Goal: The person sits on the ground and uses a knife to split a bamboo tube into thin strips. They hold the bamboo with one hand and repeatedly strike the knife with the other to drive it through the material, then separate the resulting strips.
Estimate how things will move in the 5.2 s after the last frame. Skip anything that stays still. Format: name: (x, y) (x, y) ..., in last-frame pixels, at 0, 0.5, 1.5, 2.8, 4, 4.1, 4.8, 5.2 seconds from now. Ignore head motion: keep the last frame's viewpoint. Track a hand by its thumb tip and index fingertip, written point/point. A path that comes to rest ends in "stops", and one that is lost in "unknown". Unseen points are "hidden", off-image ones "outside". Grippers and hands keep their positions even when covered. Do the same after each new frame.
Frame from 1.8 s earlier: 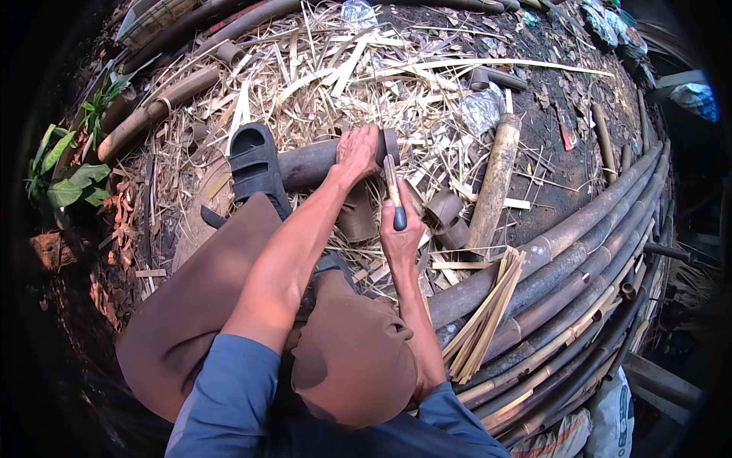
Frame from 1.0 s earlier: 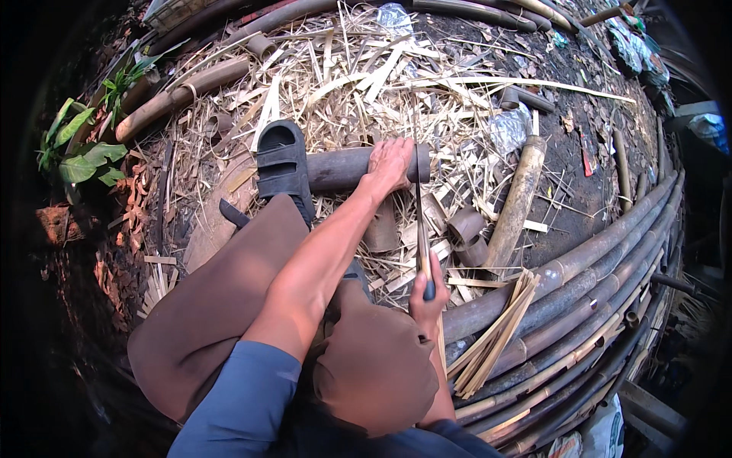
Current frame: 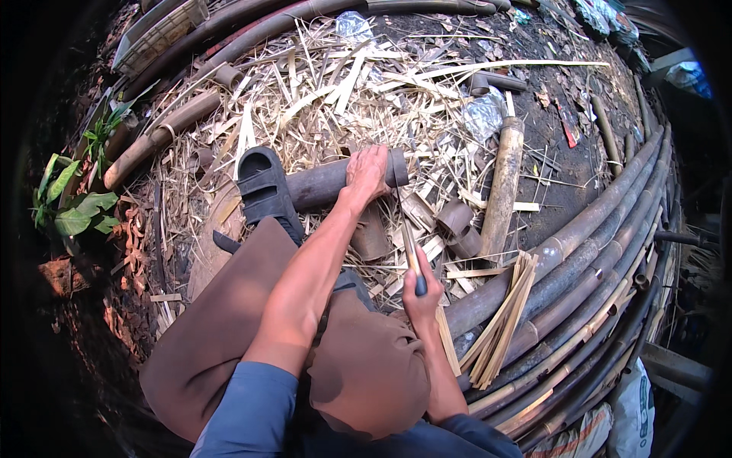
hand saw with wooden and blue handle: (404, 223) (406, 227) (404, 221) (415, 275) (400, 224) (394, 172) (418, 282) (403, 220)
right hand: (410, 271)/(420, 246) (410, 273)/(421, 249) (409, 268)/(420, 244) (418, 314)/(428, 291) (405, 268)/(416, 245) (398, 209)/(409, 187) (422, 329)/(433, 305) (410, 268)/(420, 246)

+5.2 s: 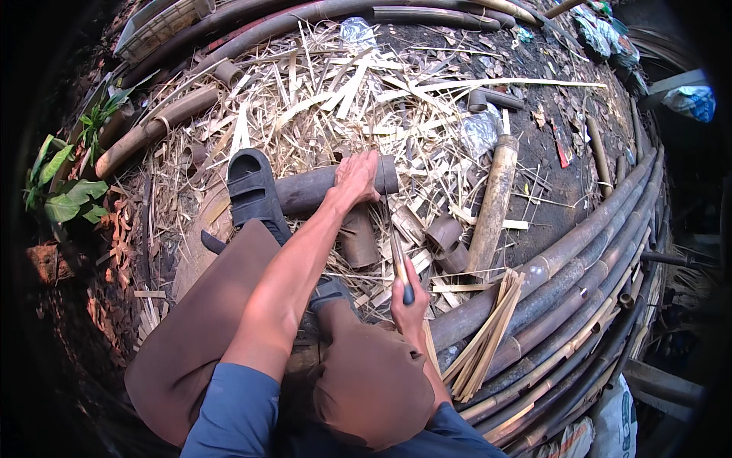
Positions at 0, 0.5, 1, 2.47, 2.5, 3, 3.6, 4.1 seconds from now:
dark bamboo tube: (326, 187) (324, 187) (329, 185) (249, 93) (226, 89) (292, 188) (290, 202) (293, 201)
hand saw with wooden and blue handle: (393, 231) (391, 235) (392, 216) (461, 216) stops
flat pale bamboo strip: (431, 347) (431, 347) (431, 347) (431, 347) (431, 347) (443, 332) (286, 205) (277, 198)
left hand: (375, 195)/(373, 160) (373, 199)/(370, 165) (377, 197)/(375, 162) outside outside (225, 170)/(225, 173) (241, 208)/(234, 200) (241, 202)/(237, 201)
right hand: (398, 280)/(409, 258) (396, 284)/(407, 262) (399, 274)/(409, 253) (483, 311)/(487, 301) (486, 319)/(488, 310) (434, 349)/(439, 344) (284, 209)/(277, 191) (265, 204)/(259, 191)

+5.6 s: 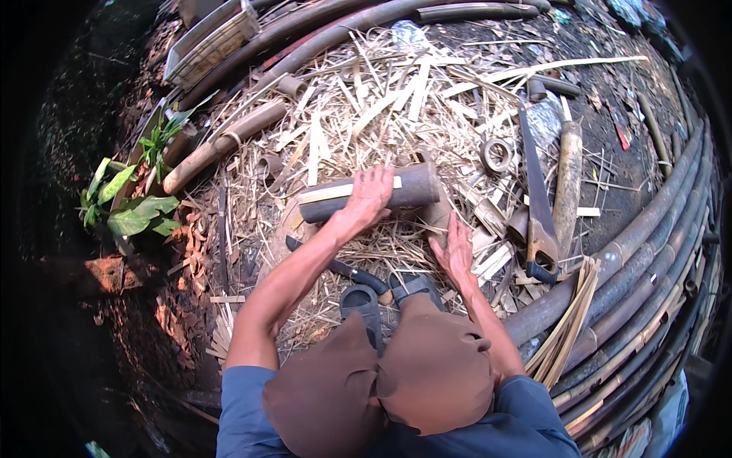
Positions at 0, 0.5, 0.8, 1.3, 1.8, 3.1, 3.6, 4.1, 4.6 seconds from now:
dark bamboo tube: (368, 194) (369, 148) (401, 168) (404, 165) (407, 166) (418, 163) stops
hand saw with wooden and blue handle: (538, 206) (538, 206) (538, 206) (536, 201) (546, 211) (466, 203) (461, 174) (457, 177) (459, 182)
flat pale bamboo strip: (347, 190) (340, 147) (384, 166) (387, 164) (387, 166) (396, 162) stops
left hand: (384, 209)/(388, 167) (390, 166)/(388, 121) (420, 177)/(424, 141) (424, 171)/(426, 136) (420, 174)/(422, 140) (440, 177)/(432, 142) stops
right hand: (434, 241)/(457, 212) (424, 228)/(445, 197) (472, 251)/(480, 232) (530, 270)/(537, 258) (551, 267)/(546, 273) (475, 244)/(485, 218) (470, 212)/(481, 189) (466, 219)/(475, 198) (468, 229)/(479, 204)

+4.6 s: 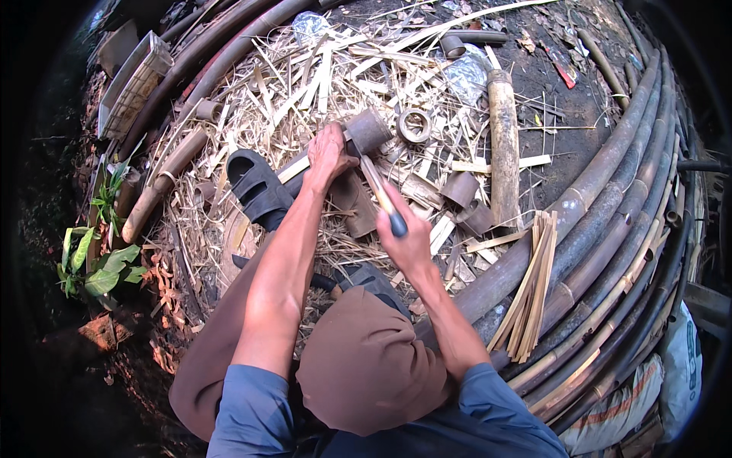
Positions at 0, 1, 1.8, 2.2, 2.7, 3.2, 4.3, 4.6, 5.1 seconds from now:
hand saw with wooden and blue handle: (365, 166) (370, 185) (344, 137) (386, 221) (379, 201) (376, 191) (343, 133) (389, 235) (390, 228)
left hand: (355, 162)/(340, 132) (353, 162)/(336, 135) (349, 151)/(332, 128) (347, 163)/(330, 133) (347, 163)/(331, 133) (349, 161)/(334, 132) (353, 146)/(335, 129) (341, 163)/(324, 132) (343, 158)/(326, 132)
right hand: (382, 215)/(390, 185) (388, 235)/(394, 203) (359, 181)/(364, 153) (409, 278)/(415, 245) (400, 256)/(404, 224) (395, 247)/(402, 215) (358, 171)/(364, 140) (415, 306)/(421, 274) (406, 291)/(414, 259)

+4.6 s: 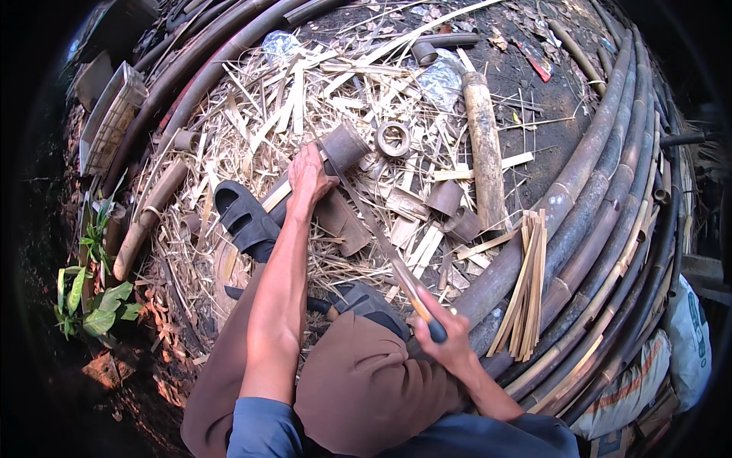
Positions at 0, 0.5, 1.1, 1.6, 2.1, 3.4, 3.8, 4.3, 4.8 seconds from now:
dark bamboo tube: (311, 174) (313, 174) (323, 172) stops
hand saw with wooden and blue handle: (387, 252) (386, 245) (354, 176) (348, 165) (346, 171) (339, 152) (365, 207) (366, 199) (360, 191)
flat pale bamboo strip: (284, 191) (286, 189) (296, 185) stops
left hand: (333, 182)/(315, 152) (335, 176)/(316, 151) (347, 169)/(329, 146) (346, 171)/(328, 147) (348, 174)/(329, 150) (346, 159)/(331, 145) (343, 172)/(323, 149) (345, 167)/(330, 149) (345, 166)/(329, 146)
right hand: (417, 319)/(421, 287) (407, 305)/(412, 273) (374, 238)/(380, 208) (365, 219)/(372, 188) (367, 223)/(373, 192) (353, 191)/(360, 164) (387, 266)/(392, 232) (384, 256)/(389, 221) (380, 248)/(384, 215)

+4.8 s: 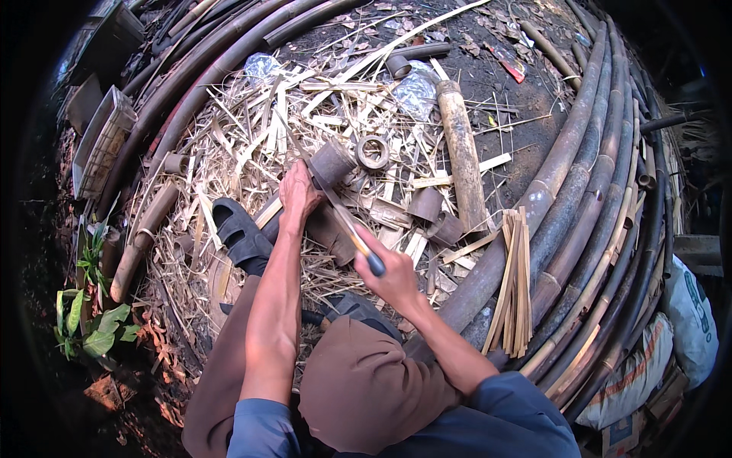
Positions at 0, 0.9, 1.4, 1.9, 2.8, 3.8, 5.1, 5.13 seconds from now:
hand saw with wooden and blue handle: (335, 206) (375, 265) (375, 264) (374, 265) (359, 242) (358, 237) (311, 165) (309, 162)
left hand: (321, 183)/(305, 166) (319, 195)/(300, 170) (321, 201)/(301, 178) (321, 197)/(302, 174) (323, 192)/(306, 172) (323, 190)/(307, 171) (323, 182)/(307, 166) (323, 182)/(308, 167)
right hand: (359, 258)/(360, 227) (403, 324)/(404, 293) (405, 327)/(406, 297) (402, 328)/(405, 298) (388, 303)/(389, 272) (384, 298)/(387, 266) (327, 205)/(331, 182) (330, 210)/(333, 185)

